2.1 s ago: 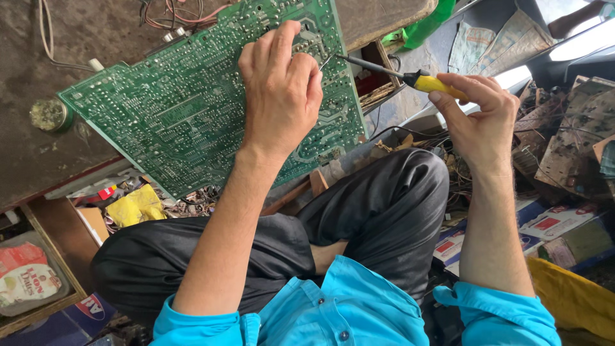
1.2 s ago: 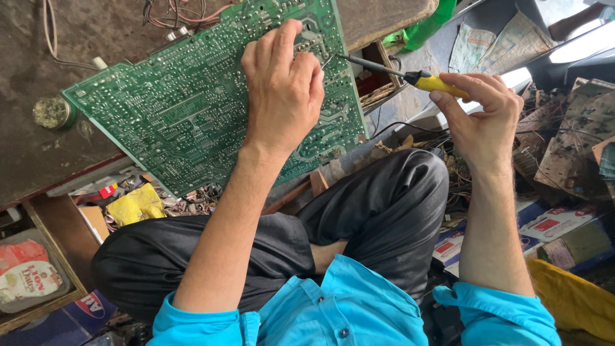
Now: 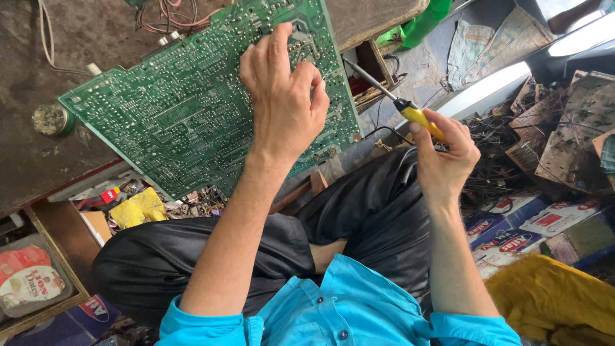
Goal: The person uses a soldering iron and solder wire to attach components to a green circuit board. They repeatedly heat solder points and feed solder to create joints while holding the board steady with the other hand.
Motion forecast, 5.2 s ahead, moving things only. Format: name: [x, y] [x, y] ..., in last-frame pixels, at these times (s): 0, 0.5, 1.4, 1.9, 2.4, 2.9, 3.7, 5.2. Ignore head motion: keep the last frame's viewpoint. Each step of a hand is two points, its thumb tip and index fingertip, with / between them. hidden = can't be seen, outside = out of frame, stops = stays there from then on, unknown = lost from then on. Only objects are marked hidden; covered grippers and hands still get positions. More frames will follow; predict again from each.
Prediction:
yellow-handled soldering iron: [401, 104] [395, 84] [377, 80] [365, 103] [364, 105] [359, 95] [419, 62] [347, 106]
thin silver solder wire: [322, 68] [326, 50] [261, 17] [289, 53] [285, 60] [281, 47] [294, 42] [299, 34]
left hand: [317, 81]/[310, 84] [321, 51]/[314, 53] [259, 16]/[251, 18] [284, 61]/[271, 58] [280, 71]/[271, 64] [276, 59]/[267, 53] [288, 51]/[279, 44] [294, 44]/[285, 43]
right hand: [414, 123]/[426, 110] [409, 102]/[421, 88] [390, 103]/[403, 89] [378, 126]/[389, 114] [378, 128]/[390, 118] [373, 118]/[385, 106] [411, 98]/[424, 84] [353, 139]/[361, 125]

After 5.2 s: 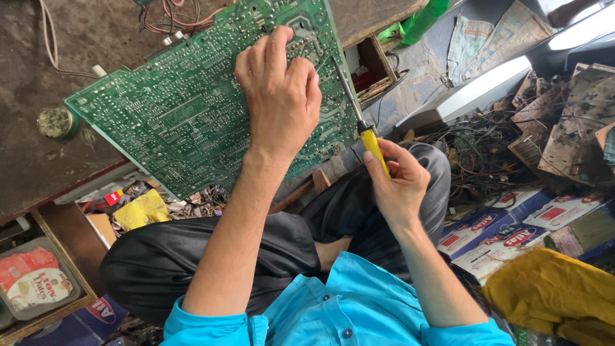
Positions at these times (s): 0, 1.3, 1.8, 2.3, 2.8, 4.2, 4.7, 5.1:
yellow-handled soldering iron: [362, 125] [365, 122] [409, 109] [429, 107] [442, 95] [437, 104] [450, 92] [436, 90]
thin silver solder wire: [320, 66] [325, 61] [330, 65] [335, 70] [325, 59] [328, 74] [332, 68] [335, 62]
left hand: [315, 75]/[308, 75] [320, 67]/[313, 66] [324, 71]/[317, 69] [330, 74]/[321, 73] [320, 65]/[314, 65] [321, 78]/[315, 78] [319, 76]/[318, 72] [331, 68]/[323, 66]
right hand: [369, 155]/[376, 142] [372, 154]/[378, 139] [416, 144]/[429, 129] [433, 140]/[448, 122] [457, 117]/[470, 103] [455, 123]/[469, 111] [464, 113]/[481, 102] [451, 115]/[467, 97]

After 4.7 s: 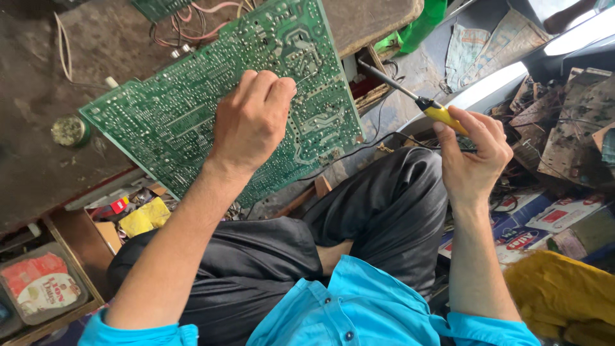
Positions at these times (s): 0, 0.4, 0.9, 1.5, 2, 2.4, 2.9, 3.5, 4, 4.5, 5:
yellow-handled soldering iron: [423, 103] [409, 101] [402, 107] [387, 114] [385, 118] [372, 129] [368, 125] stops
thin silver solder wire: [301, 82] [304, 77] [310, 104] [320, 79] [321, 80] [324, 76] [325, 72] stops
left hand: [289, 90]/[287, 87] [300, 82]/[292, 81] [306, 115]/[301, 112] [315, 92]/[306, 88] [315, 91]/[308, 89] [320, 89]/[312, 88] [320, 84]/[313, 85] stops
right hand: [437, 124]/[452, 112] [424, 125]/[439, 108] [415, 131]/[430, 115] [403, 137]/[415, 123] [383, 157]/[396, 144] [381, 156]/[389, 146] [377, 152]/[386, 142] [377, 150]/[384, 139] stops

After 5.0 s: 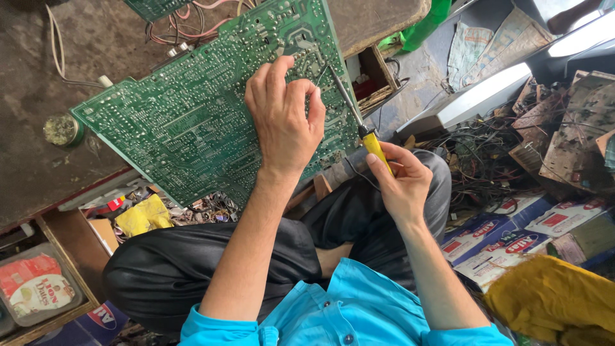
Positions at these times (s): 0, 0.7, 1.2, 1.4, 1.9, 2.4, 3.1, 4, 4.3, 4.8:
yellow-handled soldering iron: [362, 129] [370, 127] [365, 126] [365, 126] [434, 57] [423, 46] [415, 46] [411, 48] [411, 52] [407, 67]
thin silver solder wire: [320, 77] [317, 78] [319, 76] [320, 75] [321, 70] [322, 65] [323, 65] [322, 62] [329, 64] [303, 70]
left hand: [316, 91]/[309, 89] [313, 91]/[306, 87] [314, 89]/[307, 88] [315, 90]/[308, 86] [310, 77]/[304, 74] [313, 75]/[311, 66] [313, 72]/[310, 66] [313, 71]/[310, 64] [322, 81]/[316, 73] [302, 82]/[289, 63]
right hand: [373, 157]/[378, 143] [379, 158]/[386, 143] [375, 156]/[382, 142] [375, 154]/[382, 140] [448, 92]/[458, 71] [449, 64]/[462, 39] [443, 59]/[453, 36] [435, 59]/[444, 44] [435, 67]/[444, 48] [425, 81]/[437, 68]

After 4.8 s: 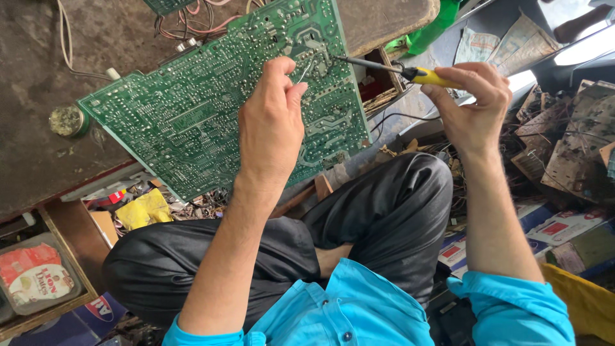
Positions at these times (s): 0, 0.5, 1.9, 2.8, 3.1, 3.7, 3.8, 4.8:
yellow-handled soldering iron: [408, 73] [407, 85] [406, 82] [407, 84] [412, 87] [408, 82] [410, 78] [415, 71]
thin silver solder wire: [305, 73] [303, 60] [322, 64] [319, 60] [319, 61] [322, 64] [323, 64] [317, 62]
left hand: [303, 85]/[291, 65] [302, 70]/[295, 68] [320, 72]/[310, 67] [316, 68]/[307, 66] [316, 69]/[307, 65] [319, 74]/[309, 69] [319, 74]/[310, 69] [315, 67]/[306, 63]
right hand: [426, 88]/[438, 75] [421, 98]/[435, 86] [424, 97]/[436, 84] [423, 101]/[435, 90] [429, 107]/[443, 94] [426, 99]/[436, 85] [429, 94]/[439, 83] [435, 87]/[446, 72]

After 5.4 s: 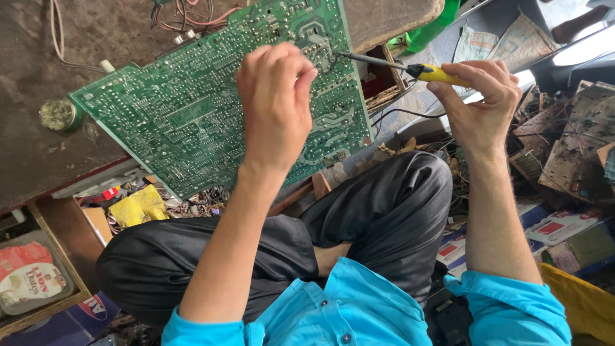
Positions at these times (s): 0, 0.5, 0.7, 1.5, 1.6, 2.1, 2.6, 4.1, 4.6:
yellow-handled soldering iron: [413, 70] [447, 67] [411, 114] [416, 95] [418, 90] [403, 126] [379, 135] [394, 137] [384, 138]
thin silver solder wire: [317, 63] [292, 207] [305, 184] [343, 151] [342, 147] [300, 76] [311, 86] [307, 84] [316, 86]
left hand: [314, 67]/[304, 63] [307, 191]/[301, 187] [321, 173]/[315, 168] [357, 149]/[351, 142] [353, 147]/[350, 141] [298, 81]/[291, 76] [310, 91]/[304, 82] [308, 87]/[304, 76] [316, 90]/[311, 80]
right hand: [429, 86]/[444, 73] [436, 114]/[449, 93] [392, 152]/[394, 139] [369, 139]/[394, 118] [370, 137]/[395, 115] [401, 159]/[416, 141] [387, 164]/[398, 149] [402, 167]/[413, 152] [394, 165]/[404, 150]

